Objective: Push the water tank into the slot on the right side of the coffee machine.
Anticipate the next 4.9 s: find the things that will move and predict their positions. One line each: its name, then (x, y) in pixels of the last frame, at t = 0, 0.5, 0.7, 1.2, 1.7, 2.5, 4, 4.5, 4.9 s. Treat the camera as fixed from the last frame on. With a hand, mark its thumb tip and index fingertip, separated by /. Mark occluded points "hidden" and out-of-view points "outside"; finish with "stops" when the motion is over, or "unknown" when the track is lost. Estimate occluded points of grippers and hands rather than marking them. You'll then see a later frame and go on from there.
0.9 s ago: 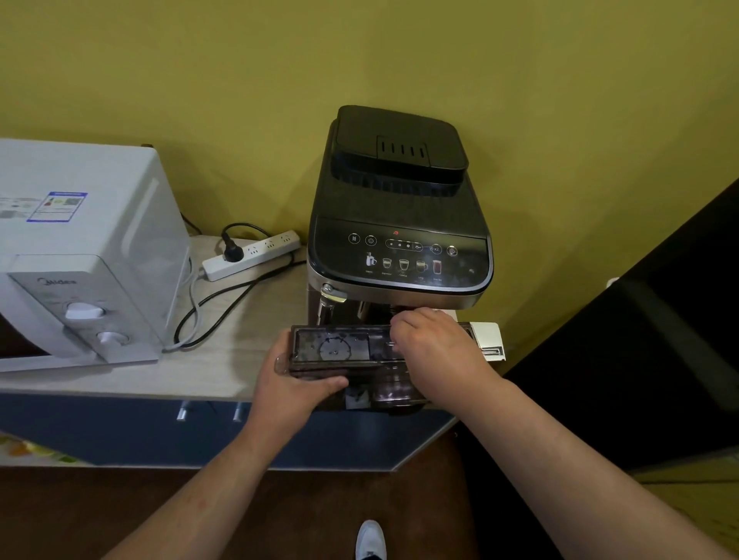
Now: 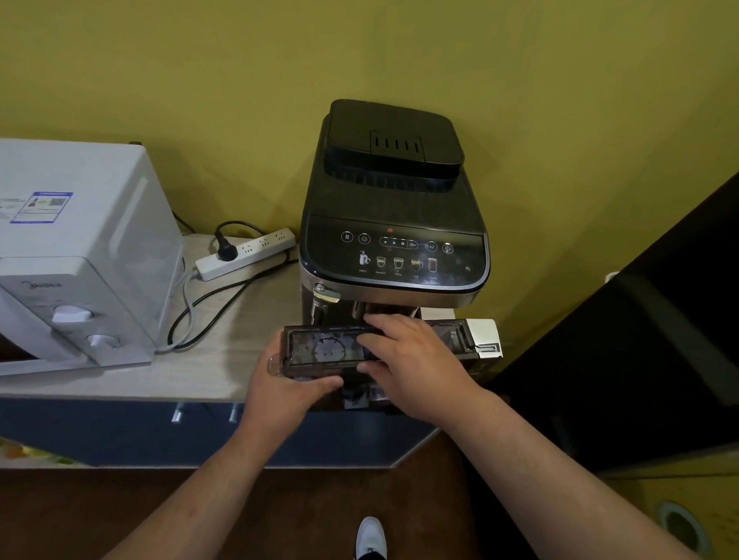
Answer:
clear water tank with silver front: (387, 361) (387, 360) (382, 363) (383, 360) (415, 390) (532, 469) (467, 420) (465, 392) (459, 378)
left hand: (342, 382)/(315, 338) (340, 382)/(317, 340) (337, 387)/(311, 341) (337, 381)/(320, 340) (344, 400)/(336, 354) (480, 401)/(447, 362) (445, 322)/(436, 330) (447, 329)/(450, 339) (439, 338)/(451, 344)
right hand: (359, 362)/(356, 336) (488, 362)/(514, 324) (475, 383)/(477, 329) (478, 389)/(454, 339) (521, 458)/(494, 385) outside/(592, 517) (438, 538)/(483, 496) (433, 495)/(474, 456) (426, 458)/(462, 424)

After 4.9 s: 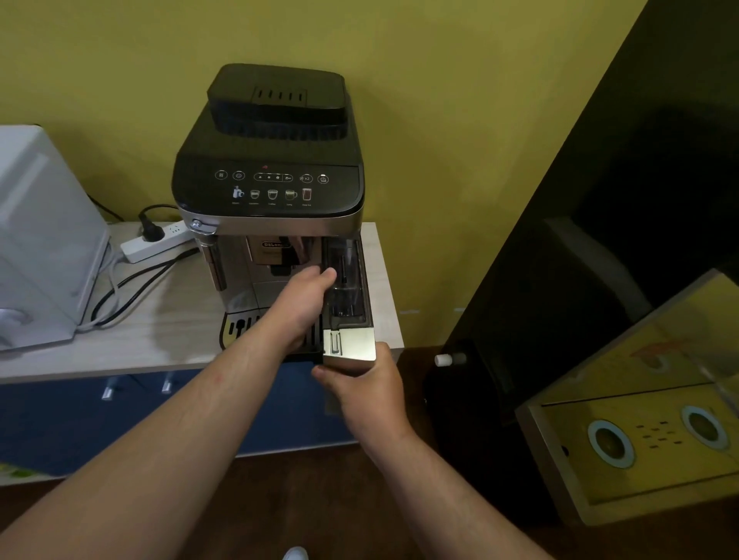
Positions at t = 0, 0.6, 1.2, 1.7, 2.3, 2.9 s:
clear water tank with silver front: (348, 300) (348, 297) (345, 287) (344, 275) (340, 257) (340, 256)
left hand: (332, 269)/(347, 275) (331, 260)/(343, 272) (228, 246)/(180, 231) (228, 240)/(221, 222) (221, 242)/(209, 221) (221, 242)/(210, 218)
right hand: (312, 370)/(346, 337) (312, 354)/(343, 325) (316, 323)/(342, 304) (316, 292)/(342, 286) (316, 258)/(338, 249) (319, 255)/(338, 244)

